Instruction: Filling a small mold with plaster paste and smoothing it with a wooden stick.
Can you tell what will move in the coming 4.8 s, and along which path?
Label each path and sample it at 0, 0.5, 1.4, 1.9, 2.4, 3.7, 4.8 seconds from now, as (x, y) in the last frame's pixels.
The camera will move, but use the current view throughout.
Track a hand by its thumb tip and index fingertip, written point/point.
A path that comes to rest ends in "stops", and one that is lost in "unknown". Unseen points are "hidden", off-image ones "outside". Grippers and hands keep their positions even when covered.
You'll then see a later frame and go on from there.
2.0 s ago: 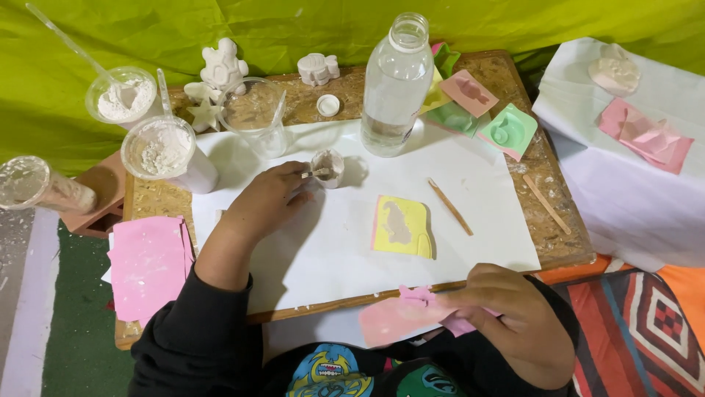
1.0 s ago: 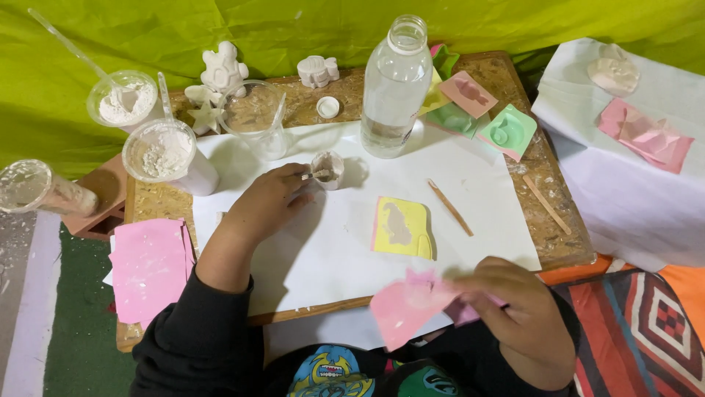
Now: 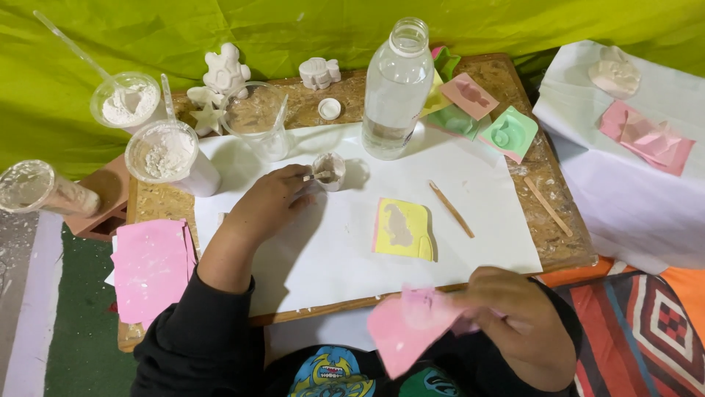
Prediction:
torn pink foam sheet: (416, 323) (445, 235) (432, 262) (421, 278) (456, 233) (457, 240) (426, 247)
right hand: (466, 304)/(439, 299) (473, 255)/(468, 241) (468, 267)/(458, 256) (454, 291)/(438, 276) (476, 243)/(472, 227) (473, 244)/(465, 235) (455, 266)/(442, 249)

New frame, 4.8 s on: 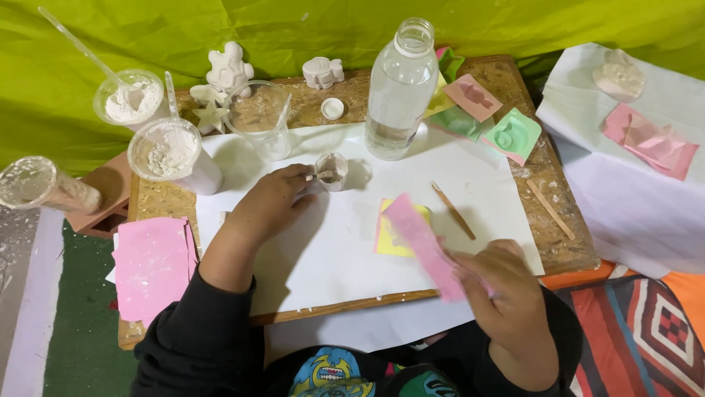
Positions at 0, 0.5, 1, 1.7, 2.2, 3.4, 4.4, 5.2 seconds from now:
torn pink foam sheet: (428, 248) (426, 258) (407, 316) (399, 331) (436, 236) (396, 328) (404, 334) (462, 238)
right hand: (457, 268)/(445, 251) (451, 267)/(441, 256) (443, 308)/(423, 304) (444, 318)/(424, 318) (461, 262)/(450, 249) (445, 308)/(423, 306) (450, 315)/(433, 311) (486, 247)/(479, 236)

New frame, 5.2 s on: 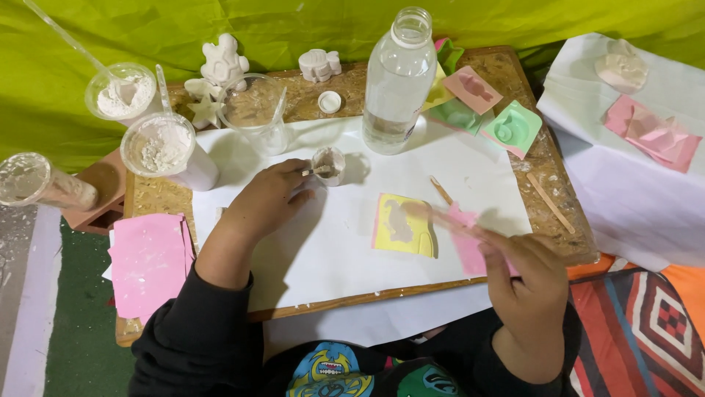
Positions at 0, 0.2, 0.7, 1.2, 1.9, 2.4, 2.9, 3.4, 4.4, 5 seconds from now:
torn pink foam sheet: (460, 234) (396, 326) (457, 231) (398, 324) (399, 315) (436, 227) (399, 315) (434, 228) (443, 233) (443, 226)
right hand: (484, 242)/(477, 231) (444, 314)/(422, 315) (478, 244)/(472, 230) (448, 308)/(426, 307) (453, 299)/(424, 294) (462, 253)/(458, 241) (453, 294)/(427, 292) (461, 251)/(453, 242) (473, 262)/(469, 248) (467, 248)/(464, 232)

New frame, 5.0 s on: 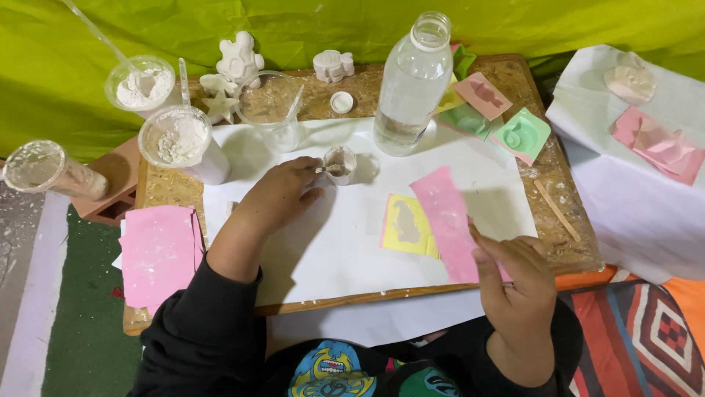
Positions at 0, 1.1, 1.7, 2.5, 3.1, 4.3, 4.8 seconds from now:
torn pink foam sheet: (452, 227) (415, 307) (423, 304) (459, 233) (417, 287) (428, 267) (430, 241)
right hand: (475, 250)/(473, 234) (468, 295)/(443, 294) (466, 289)/(448, 278) (484, 243)/(477, 232) (463, 284)/(448, 267) (467, 287)/(447, 272) (463, 251)/(454, 242)

